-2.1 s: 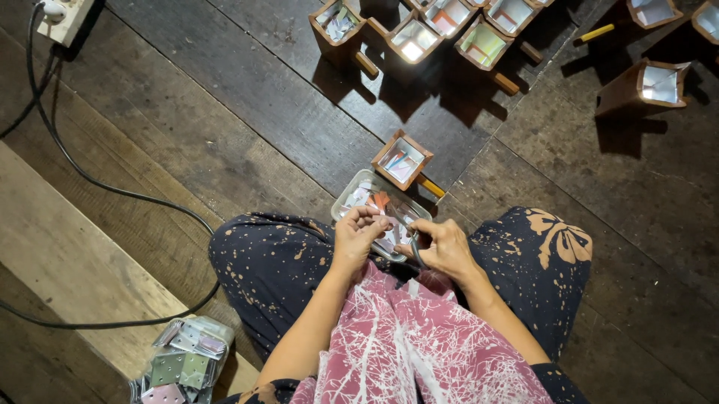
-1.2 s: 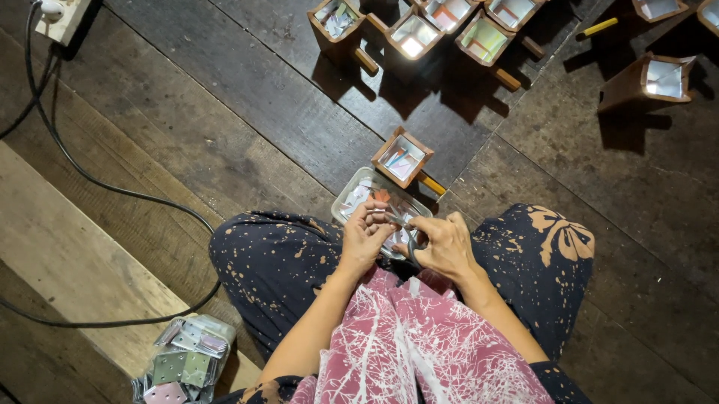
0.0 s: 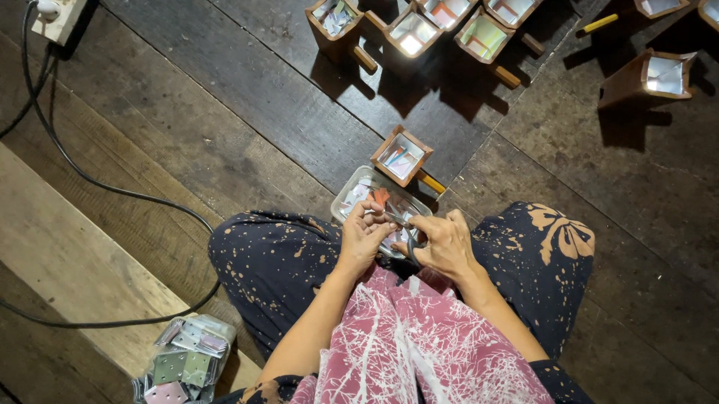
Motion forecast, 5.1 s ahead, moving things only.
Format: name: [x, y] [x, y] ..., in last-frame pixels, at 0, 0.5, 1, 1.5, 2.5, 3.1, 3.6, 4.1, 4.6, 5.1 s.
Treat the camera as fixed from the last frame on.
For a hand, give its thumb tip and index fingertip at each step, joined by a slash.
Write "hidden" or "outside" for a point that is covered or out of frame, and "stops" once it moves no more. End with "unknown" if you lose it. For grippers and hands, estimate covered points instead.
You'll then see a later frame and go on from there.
black-handled metal scissors: [407, 228] [409, 228] [413, 228] [410, 231] [437, 216] [422, 229] [410, 232] stops
left hand: [394, 225]/[382, 207] [395, 224]/[380, 208] [394, 222]/[381, 206] [395, 229]/[384, 209] [391, 209]/[393, 206] [397, 221]/[397, 212] [392, 228]/[381, 200] [395, 228]/[382, 203] [395, 225]/[382, 205] [392, 220]/[381, 201]
right hand: [394, 244]/[408, 229] [397, 244]/[409, 228] [401, 244]/[413, 227] [401, 252]/[410, 230] [422, 221]/[436, 210] [407, 238]/[420, 223] [399, 247]/[409, 229] stops

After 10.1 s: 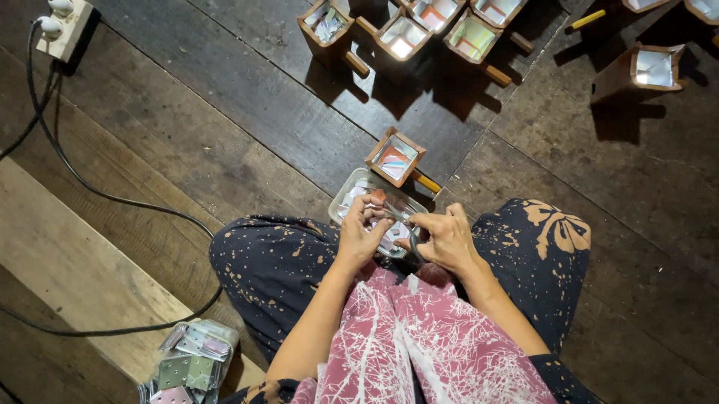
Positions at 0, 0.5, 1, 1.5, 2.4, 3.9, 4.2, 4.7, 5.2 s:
black-handled metal scissors: [408, 227] [426, 218] [423, 222] [428, 217] [430, 217] [408, 229] stops
small pale pink card piece: [381, 215] [399, 206] [397, 208] [399, 203] hidden hidden hidden hidden hidden
left hand: [391, 220]/[381, 204] [408, 212]/[401, 191] [408, 214]/[401, 195] [410, 207]/[402, 193] [389, 217]/[390, 216] [397, 222]/[396, 213] [399, 219]/[397, 209] [390, 217]/[386, 203] [391, 220]/[386, 207]
right hand: [400, 243]/[409, 225] [408, 237]/[424, 220] [407, 241]/[423, 223] [412, 230]/[427, 216] [413, 225]/[428, 213] [398, 239]/[409, 225] [401, 237]/[410, 220] [396, 246]/[407, 227] [397, 246]/[407, 227]

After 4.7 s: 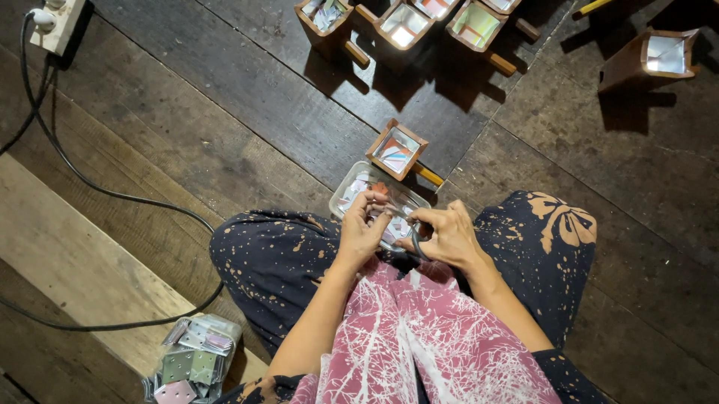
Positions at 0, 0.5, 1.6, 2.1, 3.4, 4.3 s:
right hand: [397, 241]/[408, 222] [398, 241]/[408, 222] [400, 238]/[411, 225] [399, 236]/[410, 224] [409, 229]/[420, 213] [398, 238]/[409, 221]

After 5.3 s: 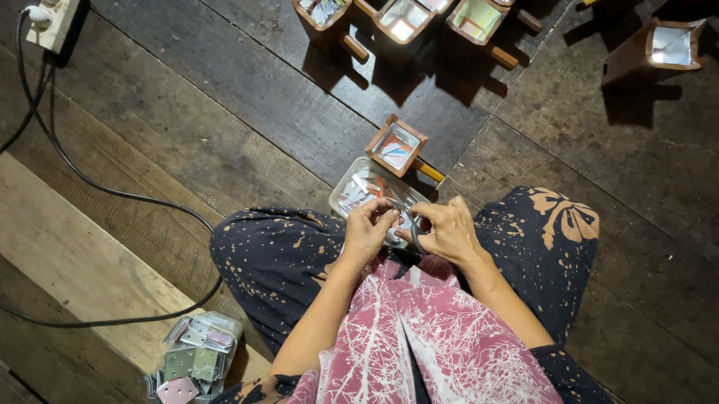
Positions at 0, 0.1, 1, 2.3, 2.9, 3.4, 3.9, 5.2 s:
black-handled metal scissors: [410, 218] [410, 218] [410, 218] [413, 217] [408, 217] [411, 218] [410, 218] [434, 201]
small pale pink card piece: [392, 208] [392, 208] [385, 208] [383, 203] [386, 208] [385, 207] [382, 207] [399, 164]
left hand: [399, 211]/[400, 205] [399, 210]/[398, 204] [393, 212]/[384, 193] [385, 202]/[383, 190] [393, 215]/[384, 193] [393, 211]/[380, 195] [392, 212]/[381, 194] [401, 171]/[407, 166]
right hand: [399, 232]/[410, 217] [401, 231]/[412, 217] [399, 235]/[409, 217] [401, 231]/[412, 218] [400, 233]/[410, 215] [404, 233]/[409, 214] [397, 236]/[409, 217] [417, 213]/[430, 192]

